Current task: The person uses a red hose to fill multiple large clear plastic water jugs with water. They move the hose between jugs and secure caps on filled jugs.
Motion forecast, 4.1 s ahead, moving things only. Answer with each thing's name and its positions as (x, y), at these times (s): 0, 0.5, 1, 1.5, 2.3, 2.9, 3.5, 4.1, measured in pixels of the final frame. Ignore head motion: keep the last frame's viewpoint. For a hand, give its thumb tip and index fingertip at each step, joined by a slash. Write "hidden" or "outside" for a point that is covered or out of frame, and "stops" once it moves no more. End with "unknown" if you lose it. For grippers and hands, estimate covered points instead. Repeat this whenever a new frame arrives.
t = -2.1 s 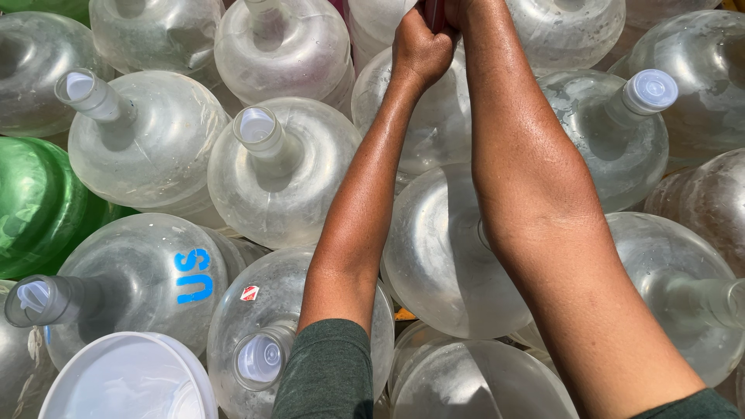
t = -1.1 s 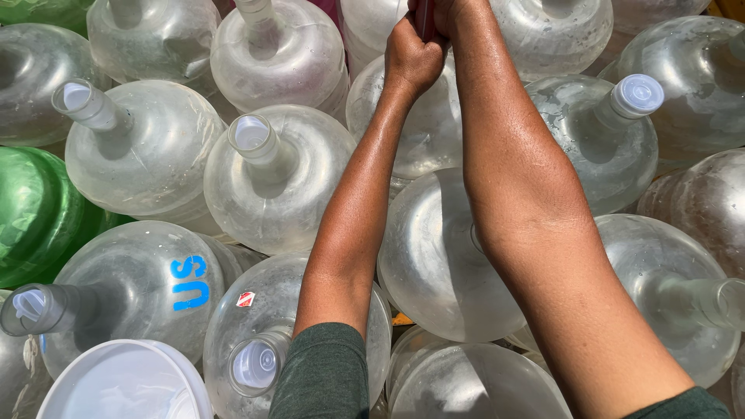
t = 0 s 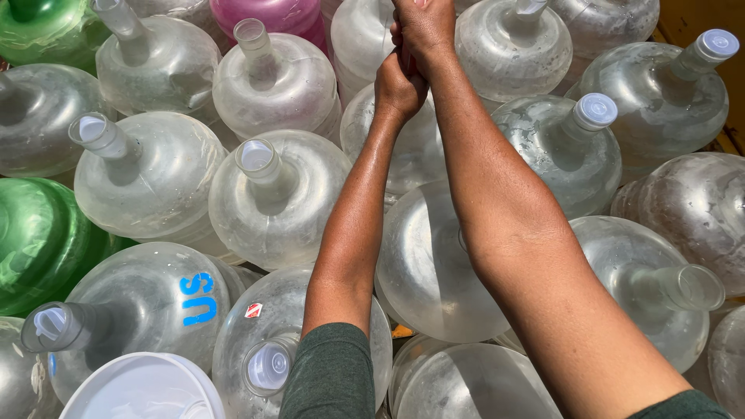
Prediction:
right hand: outside/(402, 14) outside/(398, 7) outside/(395, 13) (391, 3)/(398, 20) (391, 4)/(396, 21) (392, 7)/(395, 22) (391, 10)/(394, 25) (389, 18)/(395, 31)

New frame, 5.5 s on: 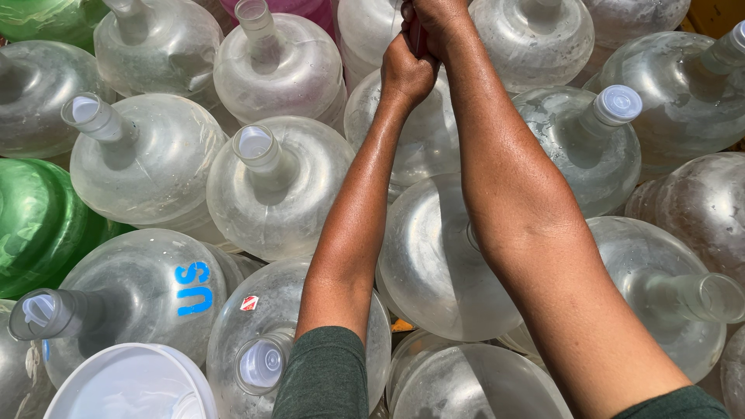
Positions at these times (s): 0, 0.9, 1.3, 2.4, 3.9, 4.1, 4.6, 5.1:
red hose: (418, 35) (416, 32) (418, 32) (420, 62) (417, 53) (417, 58) (422, 53) (422, 41)
pale blue plastic jug cap: (254, 142) (254, 142) (254, 142) (254, 142) (352, 51) (358, 54) (365, 66) (378, 63)
left hand: (434, 54)/(427, 39) (437, 49)/(429, 39) (438, 50)/(430, 39) (277, 172)/(257, 125) (370, 35)/(360, 31) (363, 32)/(364, 27) (401, 72)/(361, 22) (419, 66)/(382, 27)
right hand: outside/(407, 2) outside/(407, 2) outside/(408, 1) outside/(416, 5) outside outside outside outside

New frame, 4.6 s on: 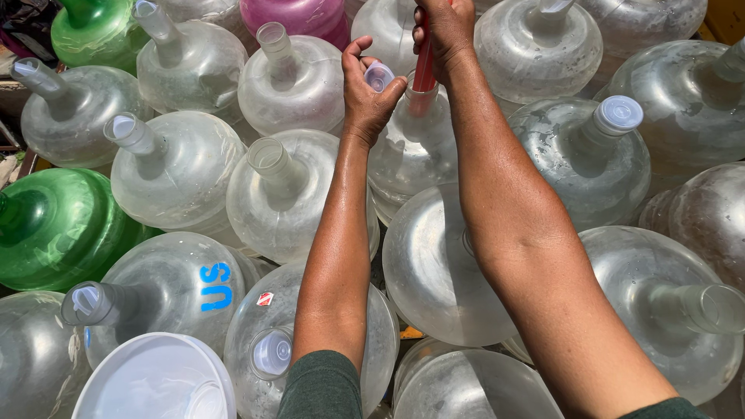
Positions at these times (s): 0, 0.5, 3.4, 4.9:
red hose: (425, 64) (424, 53) hidden (429, 49)
pale blue plastic jug cap: (378, 78) (390, 75) (396, 89) (405, 98)
left hand: (405, 83)/(367, 38) (421, 77)/(386, 42) (398, 71)/(394, 85) (421, 106)/(421, 73)

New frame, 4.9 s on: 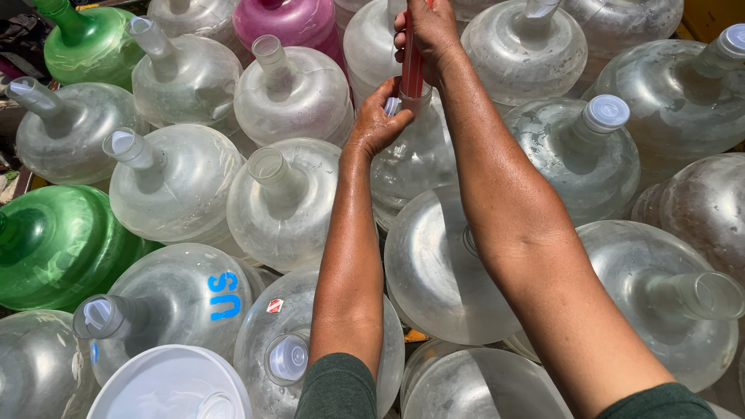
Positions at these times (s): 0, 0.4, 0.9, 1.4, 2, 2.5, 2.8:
pale blue plastic jug cap: (392, 106) (395, 108) (336, 80) (382, 116) (402, 113) (395, 112) (394, 110)
left hand: (407, 113)/(406, 81) (422, 113)/(412, 81) (326, 46)/(345, 50) (404, 124)/(396, 87) (423, 117)/(402, 82) stops
right hand: outside/(407, 8) outside/(399, 12) outside/(402, 5) (388, 9)/(398, 17) (388, 15)/(397, 27) (387, 10)/(399, 14) (391, 10)/(403, 9)

